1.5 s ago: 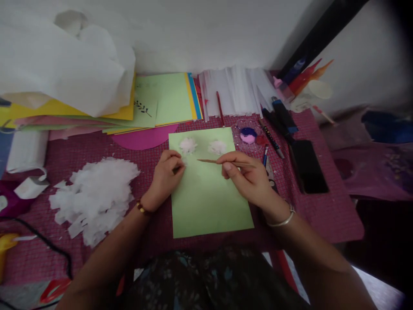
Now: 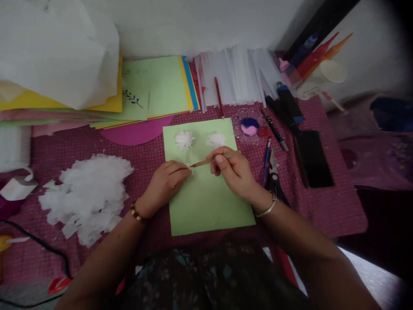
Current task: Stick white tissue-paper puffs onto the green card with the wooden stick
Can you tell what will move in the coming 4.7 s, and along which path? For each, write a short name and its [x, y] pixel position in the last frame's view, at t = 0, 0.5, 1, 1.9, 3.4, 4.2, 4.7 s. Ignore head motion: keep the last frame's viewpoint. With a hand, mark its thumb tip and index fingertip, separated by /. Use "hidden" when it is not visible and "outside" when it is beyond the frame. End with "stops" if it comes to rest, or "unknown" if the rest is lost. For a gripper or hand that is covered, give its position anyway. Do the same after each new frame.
wooden stick: [212, 160] [212, 163] [212, 163] [218, 160] [224, 154] [200, 180] [201, 178]
left hand: [186, 175]/[192, 174] [186, 175]/[189, 176] [187, 176]/[189, 177] [187, 169]/[191, 170] [114, 175]/[115, 175] [187, 193]/[188, 206] [193, 193]/[186, 196]
right hand: [216, 156]/[209, 167] [213, 159]/[216, 178] [212, 160]/[215, 179] [218, 152]/[212, 163] [224, 147]/[217, 154] [192, 200]/[199, 195] [195, 194]/[199, 191]

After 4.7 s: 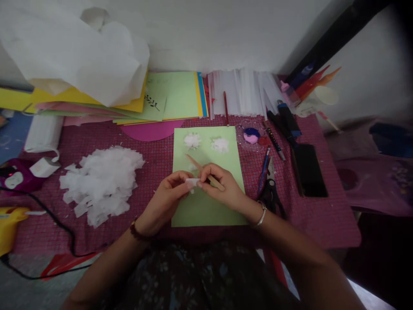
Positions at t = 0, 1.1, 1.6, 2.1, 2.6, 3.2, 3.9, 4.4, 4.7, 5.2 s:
wooden stick: [205, 172] [217, 160] [225, 157] [218, 158] [222, 155] [222, 160] [223, 160] [228, 158] stops
white tissue piece: [192, 183] [185, 161] [193, 168] [192, 167] [201, 170] [200, 169] [196, 167] hidden hidden hidden
left hand: [197, 183]/[191, 187] [182, 161]/[179, 162] [186, 172]/[186, 174] [186, 172]/[186, 175] [198, 171]/[199, 172] [198, 167]/[198, 169] [192, 160]/[193, 151] [131, 167]/[128, 166] [147, 167]/[141, 162] [129, 155]/[124, 161]
right hand: [198, 186]/[203, 184] [219, 154]/[219, 170] [225, 150]/[219, 161] [216, 153]/[213, 164] [220, 150]/[215, 161] [219, 154]/[217, 169] [220, 154]/[215, 167] [225, 152]/[222, 162] [224, 153]/[221, 164] [225, 151]/[222, 160]

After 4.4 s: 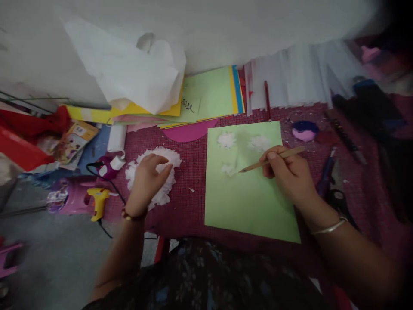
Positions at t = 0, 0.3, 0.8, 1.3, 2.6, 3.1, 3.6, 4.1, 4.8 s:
wooden stick: [271, 160] [270, 160] [273, 160] [268, 160] [260, 159] [272, 149] [279, 158] [264, 162] [259, 162]
white tissue piece: hidden hidden [170, 161] [194, 163] [204, 168] [227, 173] [242, 173] [240, 170] [232, 169]
left hand: [171, 165]/[169, 164] [184, 165]/[179, 160] [170, 155]/[166, 160] [196, 159]/[194, 161] [203, 164]/[206, 166] [226, 171]/[220, 167] [237, 168]/[236, 171] [237, 168]/[235, 170] [201, 169]/[202, 151]
right hand: [267, 153]/[262, 164] [266, 154]/[261, 167] [267, 151]/[263, 162] [267, 150]/[262, 161] [258, 150]/[255, 159] [278, 138]/[271, 147] [274, 149]/[271, 161] [259, 156]/[258, 172] [255, 159]/[257, 177]

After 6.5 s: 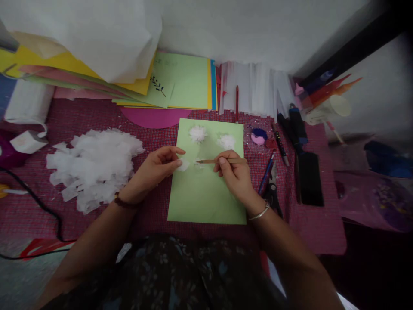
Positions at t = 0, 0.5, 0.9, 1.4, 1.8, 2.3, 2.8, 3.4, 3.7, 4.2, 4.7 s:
wooden stick: [221, 161] [222, 160] [223, 159] [227, 159] [219, 168] [213, 172] [222, 168] [224, 167] [221, 162] [230, 156] [230, 156]
white tissue piece: [184, 164] [178, 166] [199, 166] [196, 162] [197, 161] [198, 161] [198, 163] [200, 163] [199, 162] hidden hidden
left hand: [184, 162]/[185, 156] [176, 165]/[176, 168] [195, 167]/[198, 169] [189, 164]/[192, 162] [192, 162]/[193, 160] [192, 160]/[193, 158] [188, 166]/[194, 164] [191, 162]/[193, 165] [190, 162]/[193, 163] [189, 162]/[199, 164] [126, 139]/[124, 147]
right hand: [220, 159]/[216, 167] [221, 156]/[217, 164] [221, 156]/[217, 163] [228, 154]/[222, 160] [216, 166]/[212, 172] [208, 171]/[204, 175] [221, 165]/[214, 171] [222, 161]/[217, 171] [222, 157]/[217, 166] [234, 147]/[229, 155] [232, 146]/[230, 154]

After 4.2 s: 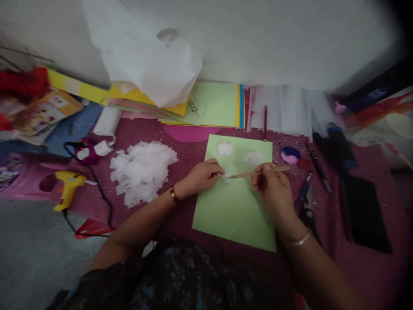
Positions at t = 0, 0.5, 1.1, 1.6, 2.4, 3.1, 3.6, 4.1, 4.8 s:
white tissue piece: hidden hidden hidden hidden hidden hidden [184, 168] [202, 164] [210, 173]
left hand: [215, 174]/[225, 177] [166, 150]/[163, 156] [151, 147]/[151, 151] [170, 154]/[173, 153] [158, 162]/[158, 153] [165, 162]/[160, 167] [182, 163]/[174, 168] [205, 160]/[196, 162] [211, 172]/[208, 166]
right hand: [262, 164]/[257, 172] [260, 163]/[258, 170] [259, 163]/[257, 171] [261, 163]/[257, 173] [258, 164]/[255, 173] [259, 163]/[256, 172] [260, 163]/[258, 172] [263, 162]/[260, 170] [252, 163]/[252, 170]

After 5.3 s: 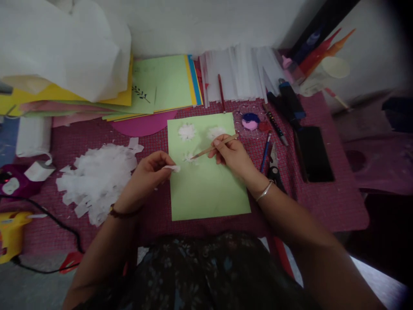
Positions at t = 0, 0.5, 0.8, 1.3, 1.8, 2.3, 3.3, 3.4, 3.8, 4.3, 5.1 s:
wooden stick: [214, 147] [220, 147] [219, 145] [221, 146] [219, 145] [226, 141] [217, 149] [217, 149] [224, 146] [220, 150] [217, 154]
white tissue piece: [174, 168] [181, 163] [182, 163] [183, 161] [184, 161] [205, 175] [192, 158] [192, 158] [192, 158] [192, 158] hidden
white tissue piece: hidden hidden hidden hidden hidden [145, 174] [145, 174] [145, 174] [145, 174] [146, 172] [185, 162]
left hand: [177, 168]/[173, 167] [179, 162]/[177, 164] [180, 163]/[178, 165] [180, 164]/[178, 161] [180, 163]/[180, 162] [201, 172]/[198, 175] [174, 169]/[174, 162] [176, 176]/[177, 167] [122, 182]/[124, 182] [148, 178]/[148, 184] [182, 163]/[179, 164]
right hand: [212, 139]/[216, 146] [216, 137]/[218, 147] [216, 137]/[219, 145] [218, 137]/[220, 145] [216, 138]/[218, 144] [226, 132]/[225, 140] [213, 144]/[213, 153] [213, 144]/[214, 153] [221, 137]/[222, 146] [215, 143]/[216, 151] [213, 149]/[215, 159]

